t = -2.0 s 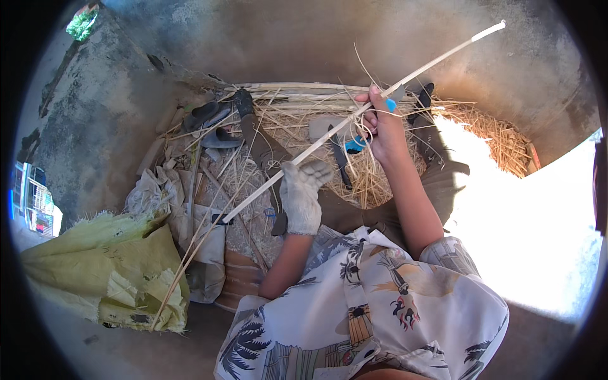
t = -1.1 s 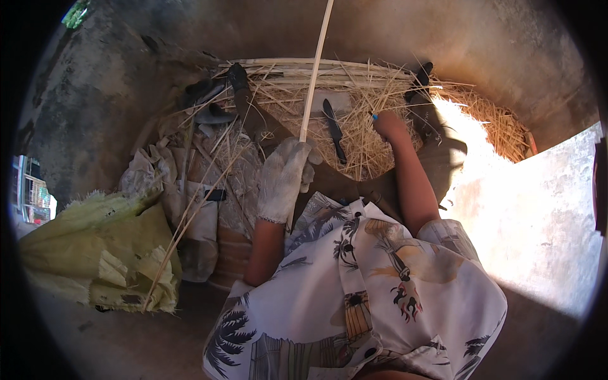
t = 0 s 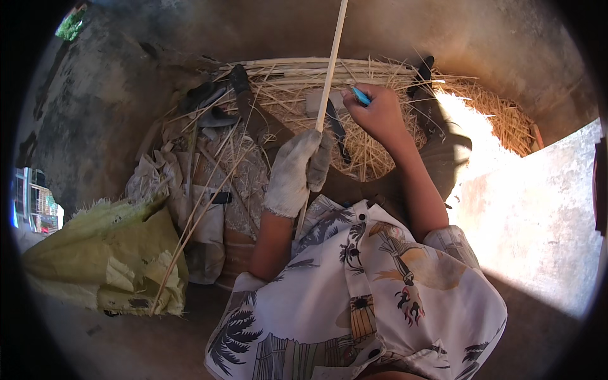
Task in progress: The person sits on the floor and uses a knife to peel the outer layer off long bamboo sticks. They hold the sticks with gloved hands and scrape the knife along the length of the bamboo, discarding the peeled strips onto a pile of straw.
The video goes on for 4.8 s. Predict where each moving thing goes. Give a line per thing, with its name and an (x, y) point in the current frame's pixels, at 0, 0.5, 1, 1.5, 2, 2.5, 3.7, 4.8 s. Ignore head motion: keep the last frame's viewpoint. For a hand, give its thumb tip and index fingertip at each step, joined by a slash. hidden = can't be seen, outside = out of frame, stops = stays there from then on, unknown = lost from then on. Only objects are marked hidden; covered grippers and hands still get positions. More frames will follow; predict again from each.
long bamboo stick: (327, 90) (358, 83) (415, 60) (410, 51) (426, 64) (446, 78) (406, 79) (418, 68)
blue utility knife: (362, 97) (370, 97) (418, 81) (442, 15) (476, 3) (499, 14) (431, 83) (411, 97)
left hand: (313, 134)/(328, 142) (345, 142)/(351, 150) (361, 172)/(366, 158) (344, 197)/(347, 188) (337, 197)/(338, 202) (346, 194)/(346, 199) (361, 137)/(375, 151) (377, 144)/(373, 140)
right hand: (346, 96)/(362, 104) (371, 68)/(377, 85) (415, 61)/(419, 79) (440, 15)/(443, 16) (471, 6)/(475, 8) (494, 13)/(499, 22) (426, 72)/(431, 82) (413, 89)/(418, 86)

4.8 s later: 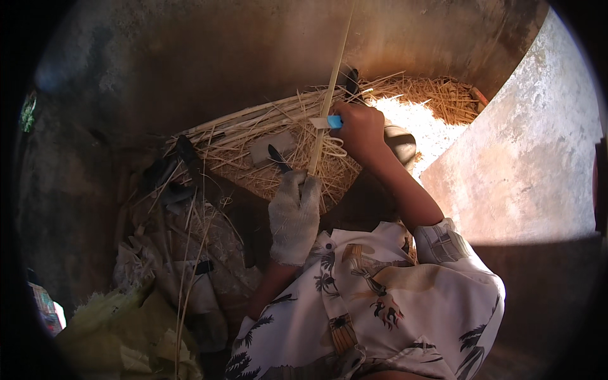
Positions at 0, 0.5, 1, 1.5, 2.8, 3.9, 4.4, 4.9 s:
long bamboo stick: (329, 95) (351, 97) (365, 98) (364, 107) (307, 125) (347, 121) (366, 124) (317, 135)
blue utility knife: (335, 122) (381, 35) (404, 31) (418, 23) (314, 162) (369, 69) (413, 35) (403, 75)
left hand: (313, 181)/(310, 177) (316, 206)/(311, 200) (319, 217)/(313, 210) (300, 241)/(295, 238) (304, 202)/(304, 209) (327, 226)/(318, 222) (307, 251)/(303, 248) (299, 233)/(300, 234)
right hand: (334, 114)/(338, 109) (363, 49)/(369, 49) (397, 39)/(403, 45) (422, 31)/(421, 35) (312, 161)/(312, 157) (368, 77)/(372, 79) (416, 38)/(416, 41) (388, 78)/(394, 85)

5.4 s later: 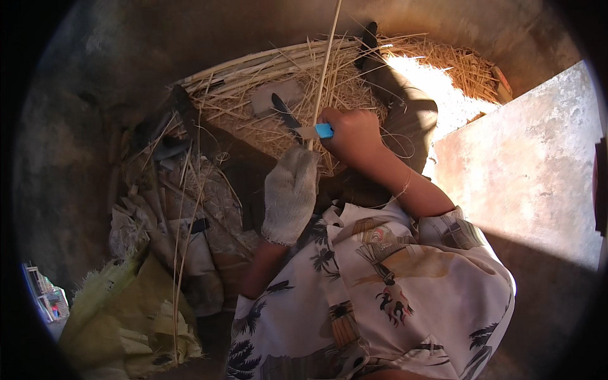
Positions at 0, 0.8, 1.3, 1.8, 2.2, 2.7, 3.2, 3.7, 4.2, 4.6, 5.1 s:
long bamboo stick: (323, 76) (297, 63) (372, 57) (391, 73) (295, 74) (312, 55) (333, 32) (396, 47) (348, 44) (338, 49) (376, 20)
blue utility knife: (325, 130) (312, 100) outside outside (468, 1) (316, 119) (346, 13) outside (360, 70) (353, 45) (386, 41)
left hand: (309, 157)/(314, 165) (304, 153)/(298, 148) (326, 195)/(322, 186) (331, 220)/(334, 209) (290, 208)/(297, 214) (306, 145)/(311, 150) (318, 146)/(314, 146) (327, 203)/(327, 193) (315, 183)/(316, 177) (321, 186)/(318, 193) (321, 173)/(324, 201)
right hand: (324, 126)/(328, 124) (317, 71)/(328, 73) outside outside outside/(465, 3) (319, 114)/(322, 110) (343, 20)/(345, 18) outside (345, 69)/(351, 62) (350, 30)/(357, 36) (383, 33)/(388, 32)

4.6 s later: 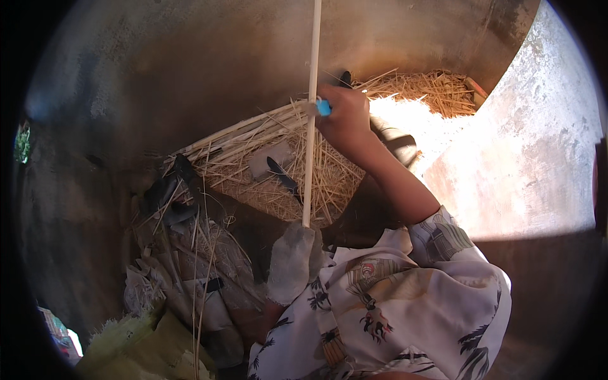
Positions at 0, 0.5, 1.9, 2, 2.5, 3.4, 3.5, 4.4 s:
long bamboo stick: (312, 114) (338, 80) (370, 108) (375, 108) (365, 96) (383, 119) (400, 125) (387, 144)
blue utility knife: (324, 107) (358, 93) (394, 81) (409, 34) (382, 79) (405, 83) (434, 50) (445, 49)
left hand: (315, 234)/(315, 241) (314, 223)/(320, 246) (334, 246)/(331, 254) (334, 253)/(331, 262) (333, 252)/(332, 250) (339, 254)/(339, 250) (342, 258)/(340, 255) (316, 276)/(311, 269)
right hand: (319, 95)/(325, 98) (348, 88)/(353, 86) (384, 83)/(389, 82) (406, 37)/(408, 35) (382, 69)/(384, 70) (409, 87)/(412, 84) (429, 58)/(434, 57) (444, 54)/(444, 54)

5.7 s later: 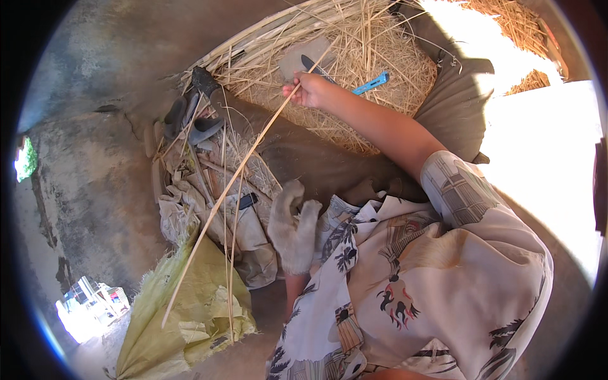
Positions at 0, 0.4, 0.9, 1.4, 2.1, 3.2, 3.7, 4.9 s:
long bamboo stick: (245, 160) (215, 176) (186, 162) (170, 137) (142, 70) (138, 66) (138, 64) (136, 79)
large black knife: (320, 73) (320, 73) (320, 73) (329, 78) (328, 73) (296, 44) (297, 45) (294, 81)
left hand: (292, 206)/(286, 197) (149, 295)/(159, 253) (119, 300)/(116, 244) (101, 235)/(124, 164) (59, 120)/(100, 66) (59, 99)/(93, 72) (61, 98)/(94, 67) (59, 108)/(95, 91)
right hand: (296, 73)/(294, 81) (283, 92)/(292, 113) (352, 116)/(350, 117) (347, 116)/(347, 116) (333, 95)/(340, 95) (298, 61)/(304, 69) (302, 60)/(306, 69) (307, 86)/(317, 95)

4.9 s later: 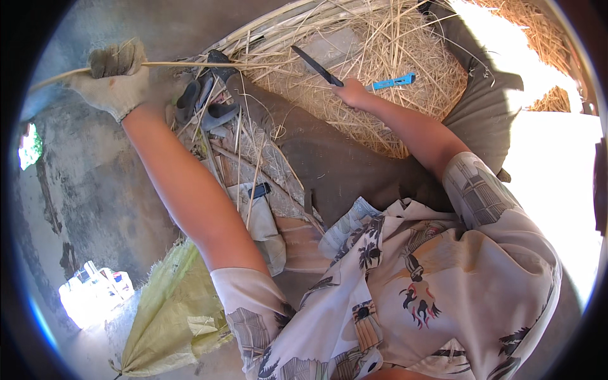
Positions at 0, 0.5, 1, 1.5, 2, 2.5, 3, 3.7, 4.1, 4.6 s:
long bamboo stick: (147, 64) (148, 63) (150, 58) (145, 68) (144, 58) (146, 63) (152, 58) (155, 35) (159, 26) (157, 35)
large black knife: (326, 75) (334, 73) (327, 67) (334, 70) (338, 69) (333, 76) (340, 76) (337, 21) (330, 31) (343, 21)
left hand: (61, 99)/(101, 78) (64, 103)/(98, 80) (67, 96)/(99, 74) (69, 109)/(96, 80) (70, 94)/(101, 64) (71, 97)/(99, 63) (74, 91)/(104, 56) (73, 64)/(108, 31) (76, 50)/(110, 21) (72, 64)/(109, 31)
right hand: (331, 76)/(341, 87) (335, 78)/(344, 87) (330, 77)/(339, 83) (336, 79)/(345, 85) (343, 82)/(351, 86) (336, 81)/(343, 86) (338, 80)/(347, 86) (337, 46)/(342, 52) (333, 53)/(337, 63) (342, 46)/(345, 57)

